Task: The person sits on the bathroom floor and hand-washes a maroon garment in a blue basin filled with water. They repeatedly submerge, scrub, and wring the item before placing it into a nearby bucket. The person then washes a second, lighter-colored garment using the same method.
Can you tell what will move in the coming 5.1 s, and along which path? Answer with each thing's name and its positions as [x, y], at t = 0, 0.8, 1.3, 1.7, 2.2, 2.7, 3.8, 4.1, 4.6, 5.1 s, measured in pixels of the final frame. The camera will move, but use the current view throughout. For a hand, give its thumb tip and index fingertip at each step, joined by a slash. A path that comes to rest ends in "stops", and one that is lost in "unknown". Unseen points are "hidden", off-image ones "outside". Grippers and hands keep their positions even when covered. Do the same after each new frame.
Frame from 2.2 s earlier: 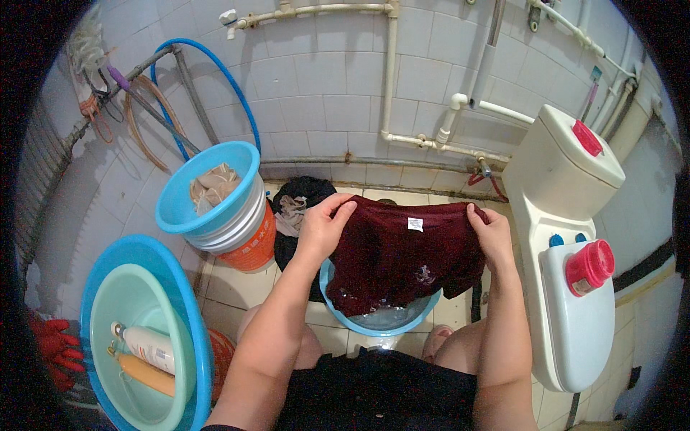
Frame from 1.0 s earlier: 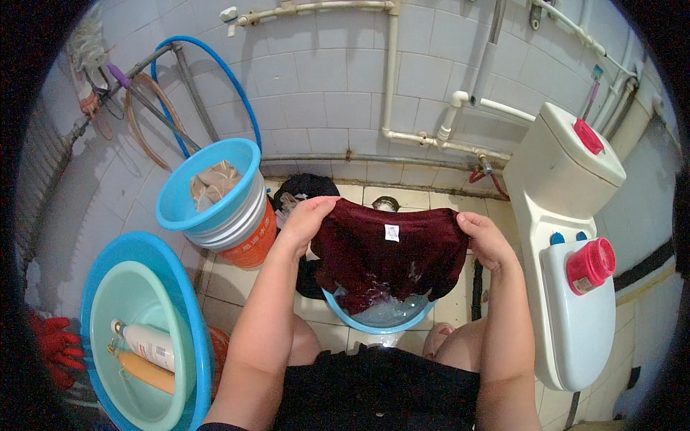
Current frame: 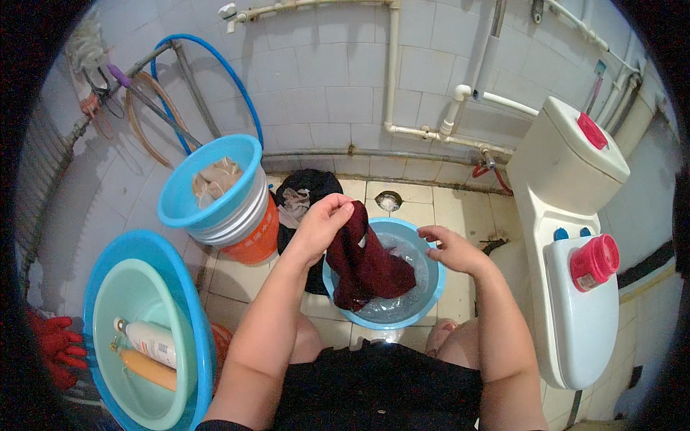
maroon T-shirt: [364, 262] [369, 238] [396, 242] [395, 251] [396, 254] [391, 252] [386, 260] [383, 260] [389, 258] [394, 256]
left hand: [351, 204]/[356, 207] [309, 183]/[315, 180] [335, 187]/[340, 185] [365, 212]/[349, 198] [345, 217]/[349, 219] [343, 224]/[354, 207] [342, 222]/[350, 226] [337, 220]/[347, 220] [359, 240]/[354, 225] [356, 227]/[353, 223]
right hand: [428, 253]/[420, 232] [430, 203]/[418, 199] [468, 198]/[454, 202] [443, 206]/[451, 204] [459, 224]/[460, 213] [450, 236]/[434, 209] [431, 233]/[439, 237] [431, 263]/[433, 253] [447, 218]/[452, 218] [456, 218]/[459, 217]

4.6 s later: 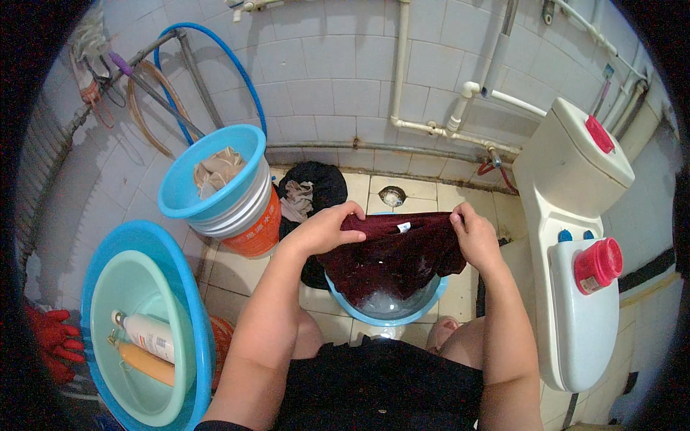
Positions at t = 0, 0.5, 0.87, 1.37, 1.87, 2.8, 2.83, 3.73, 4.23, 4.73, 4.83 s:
maroon T-shirt: [394, 254] [399, 252] [400, 250] [399, 251] [401, 257] [387, 267] [387, 269] [400, 275] [399, 238] [404, 271] [404, 274]
left hand: [363, 235]/[359, 220] [361, 222]/[358, 217] [364, 227]/[362, 223] [355, 211]/[351, 206] [418, 233]/[410, 206] [365, 198]/[360, 194] [369, 202]/[363, 196] [366, 195]/[356, 184] [372, 217]/[374, 208] [369, 248]/[369, 238] [370, 250]/[371, 241]
right hand: [454, 215]/[458, 215] [463, 215]/[465, 214] [461, 210]/[463, 203] [462, 207]/[467, 210] [417, 209]/[418, 202] [409, 251]/[408, 234] [404, 262]/[402, 242] [413, 245]/[412, 235] [418, 213]/[426, 185] [398, 301]/[388, 290] [398, 305]/[391, 296]

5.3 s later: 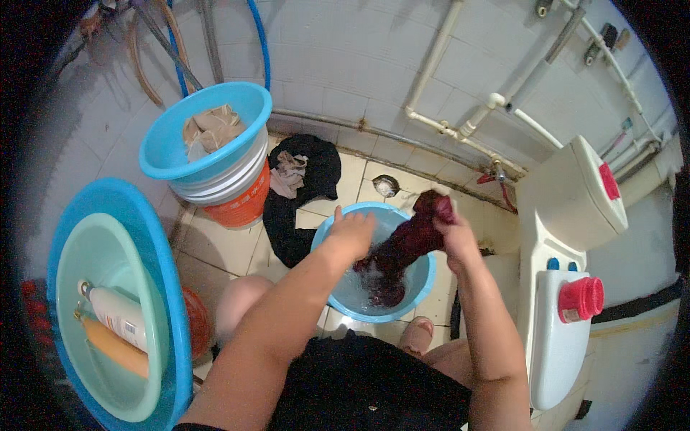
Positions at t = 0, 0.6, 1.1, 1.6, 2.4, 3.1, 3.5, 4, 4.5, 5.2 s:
maroon T-shirt: [406, 244] [452, 203] [387, 203] [412, 224] [441, 227] [400, 226] [387, 253] [408, 248] [401, 227] [400, 245]
left hand: [359, 245]/[369, 215] [390, 209]/[393, 195] [370, 177]/[386, 176] [400, 199]/[396, 168] [408, 244]/[410, 221] [400, 198]/[407, 207] [389, 204]/[396, 210] [394, 200]/[417, 207] [384, 205]/[398, 218] [394, 197]/[410, 206]
right hand: [431, 220]/[427, 209] [546, 200]/[527, 177] [433, 224]/[436, 236] [452, 216]/[429, 208] [482, 207]/[483, 199] [413, 211]/[414, 221] [402, 212]/[403, 222] [441, 216]/[416, 207] [385, 240]/[396, 239] [434, 217]/[402, 217]

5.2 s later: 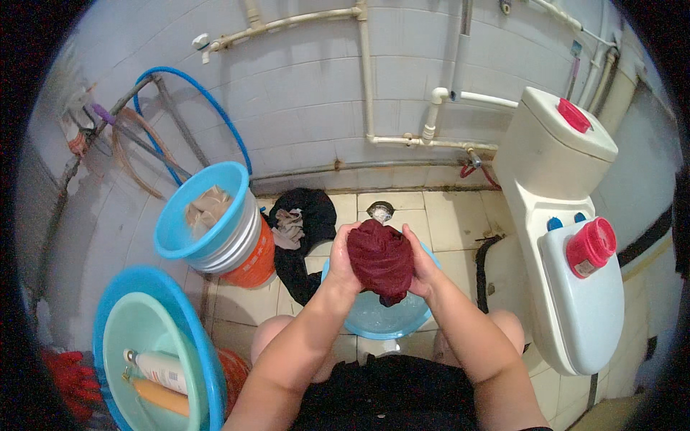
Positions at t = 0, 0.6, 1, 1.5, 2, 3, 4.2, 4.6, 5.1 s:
maroon T-shirt: [381, 260] [391, 257] [374, 277] [400, 260] [367, 267] [374, 259] [367, 263] [394, 270] [367, 259]
left hand: [358, 220]/[374, 224] [355, 224]/[372, 226] [368, 237]/[380, 245] [372, 232]/[386, 232] [359, 222]/[368, 226] [365, 218]/[379, 224] [349, 205]/[374, 211] [380, 226]/[399, 231] [356, 217]/[373, 217]
right hand: [407, 225]/[379, 234] [415, 222]/[409, 214] [366, 258]/[374, 255] [404, 218]/[402, 210] [370, 258]/[373, 243] [373, 265]/[387, 221] [391, 269]/[375, 234] [405, 214]/[407, 216] [378, 293]/[367, 250]

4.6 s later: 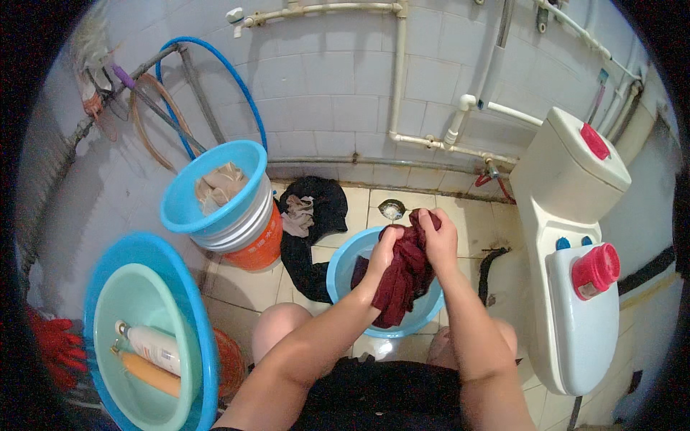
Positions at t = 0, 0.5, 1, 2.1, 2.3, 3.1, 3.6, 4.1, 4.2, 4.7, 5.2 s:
maroon T-shirt: [404, 269] [381, 256] [373, 237] [396, 274] [384, 266] [418, 260] [425, 240] [418, 240] [410, 228] [397, 283] [398, 257]
left hand: [396, 225]/[415, 232] [377, 212]/[393, 214] [348, 206]/[359, 212] [389, 234]/[400, 239] [383, 219]/[399, 223] [403, 269]/[407, 247] [364, 210]/[388, 213] [378, 215]/[397, 216] [364, 204]/[386, 202] [381, 232]/[395, 238] [355, 204]/[373, 208]
right hand: [422, 216]/[423, 218] [387, 291]/[380, 247] [394, 258]/[401, 215] [408, 226]/[412, 231] [409, 233]/[418, 211] [439, 221]/[442, 204] [443, 221]/[452, 193] [460, 209]/[464, 189] [435, 222]/[443, 198] [389, 239]/[398, 243] [415, 230]/[407, 231]

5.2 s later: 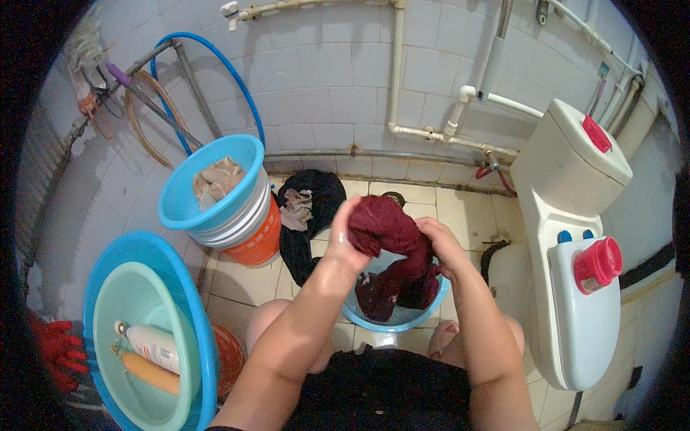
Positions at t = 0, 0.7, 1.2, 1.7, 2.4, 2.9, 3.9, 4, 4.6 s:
maroon T-shirt: [401, 250] [390, 256] [386, 232] [386, 253] [398, 289] [396, 289] [399, 207] [399, 206] [404, 225]
left hand: [357, 196]/[376, 200] [387, 208]/[380, 204] [362, 190]/[373, 184] [363, 218]/[365, 204] [371, 253]/[367, 238] [374, 262]/[374, 237] [373, 193]/[363, 178] [378, 190]/[372, 174] [366, 201]/[388, 196]
right hand: [418, 222]/[410, 223] [395, 241]/[400, 229] [380, 281]/[389, 232] [412, 248]/[411, 238] [401, 309]/[393, 288] [403, 278]/[403, 264] [449, 206]/[441, 198] [448, 208]/[420, 208] [434, 218]/[435, 198]

